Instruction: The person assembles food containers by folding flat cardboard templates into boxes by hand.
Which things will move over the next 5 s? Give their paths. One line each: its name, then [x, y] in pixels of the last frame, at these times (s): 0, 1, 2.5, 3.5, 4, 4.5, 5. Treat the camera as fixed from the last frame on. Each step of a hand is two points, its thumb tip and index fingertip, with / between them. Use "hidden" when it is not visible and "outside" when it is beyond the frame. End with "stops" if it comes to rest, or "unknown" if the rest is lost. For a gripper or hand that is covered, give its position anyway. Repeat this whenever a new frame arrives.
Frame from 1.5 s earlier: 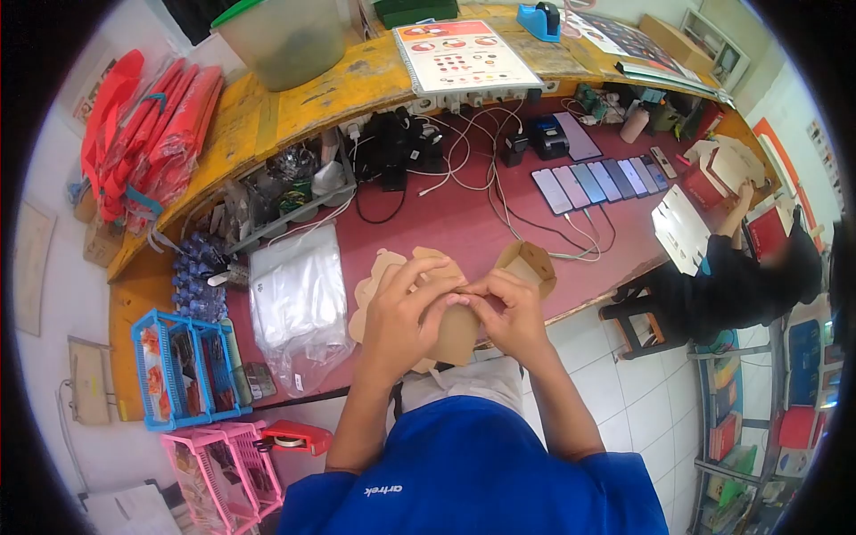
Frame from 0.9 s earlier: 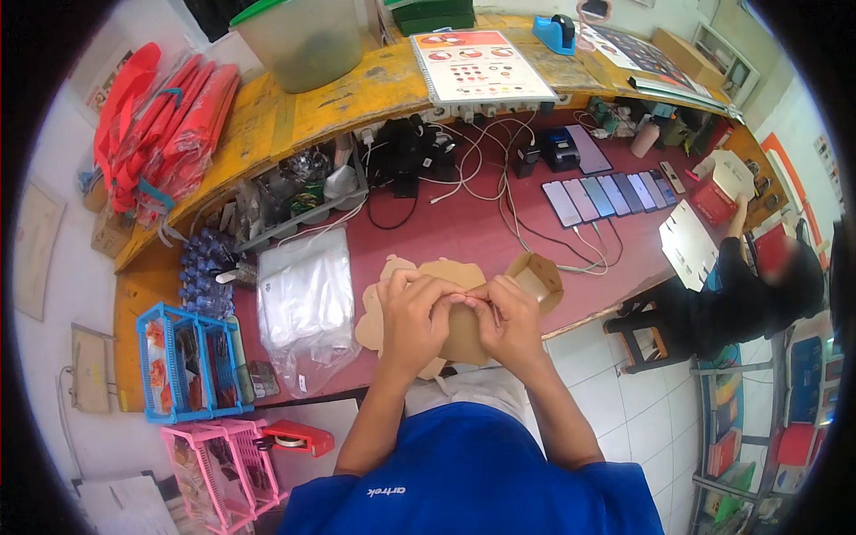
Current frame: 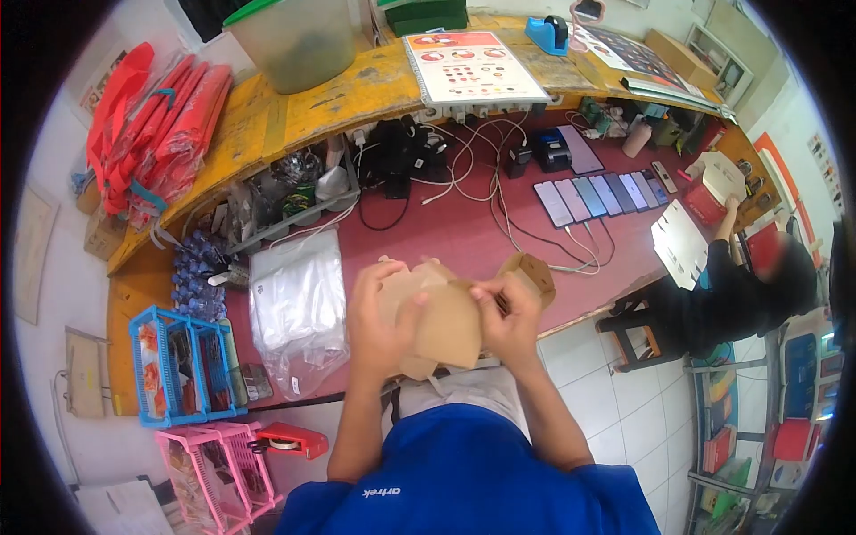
brown cardboard food box: [441, 321] [441, 274] [485, 270] [479, 248] [478, 235] [470, 244] [451, 265]
left hand: [421, 291]/[415, 275] [431, 291]/[438, 269] [485, 305]/[489, 276] [498, 288]/[502, 273] [490, 269]/[491, 253] [478, 270]/[474, 247] [465, 297]/[461, 271]
right hand: [473, 291]/[478, 291] [472, 330]/[466, 327] [517, 309]/[524, 305] [518, 280]/[523, 275] [524, 264]/[525, 261] [513, 263]/[515, 256] [487, 297]/[497, 266]

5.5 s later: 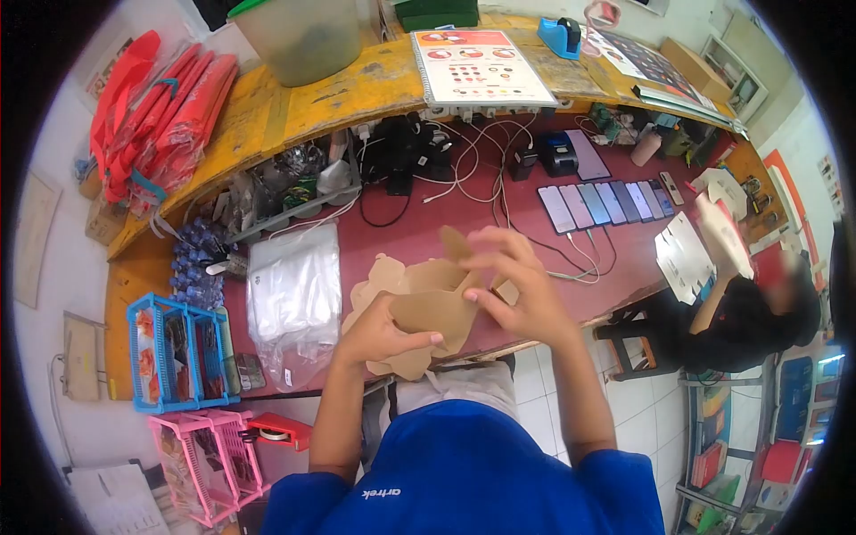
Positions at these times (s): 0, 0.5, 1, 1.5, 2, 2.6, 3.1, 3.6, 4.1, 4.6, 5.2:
brown cardboard food box: [435, 305] [434, 324] [437, 332] [440, 335] [448, 335] [458, 324] [444, 311] [448, 311] [454, 307] [455, 302] [453, 323]
left hand: [439, 342]/[440, 315] [428, 373]/[434, 350] [436, 339]/[436, 324] [433, 312]/[431, 300] [439, 296]/[441, 292] [456, 285]/[455, 282] [419, 305]/[428, 290] [441, 309]/[453, 292] [446, 305]/[457, 289] [447, 302]/[459, 287] [455, 313]/[460, 301]
right hand: [470, 302]/[467, 271] [455, 351]/[456, 304] [444, 335]/[446, 307] [448, 319]/[452, 305] [461, 306]/[461, 301] [472, 295]/[476, 291] [483, 284]/[489, 277] [495, 300]/[482, 289] [500, 301]/[480, 285] [501, 304]/[481, 283] [486, 327]/[476, 309]

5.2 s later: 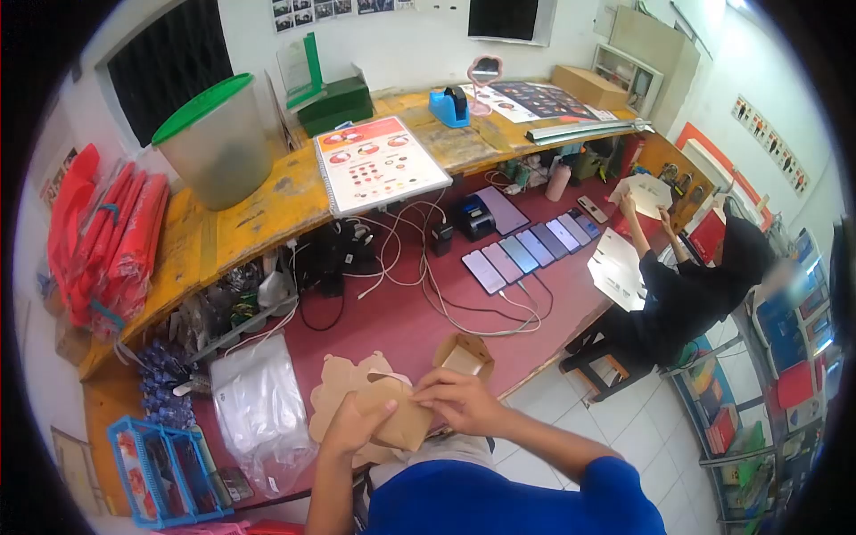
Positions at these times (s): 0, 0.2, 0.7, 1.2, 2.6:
brown cardboard food box: [397, 412] [399, 413] [398, 406] [377, 401] [397, 395]
left hand: [396, 403]/[400, 391] [402, 407]/[406, 397] [400, 399]/[407, 387] [393, 405]/[391, 392] [405, 459]/[368, 380]
right hand: [427, 409]/[413, 395] [422, 395]/[417, 385] [417, 391]/[419, 386] [413, 394]/[416, 389] [413, 445]/[429, 349]

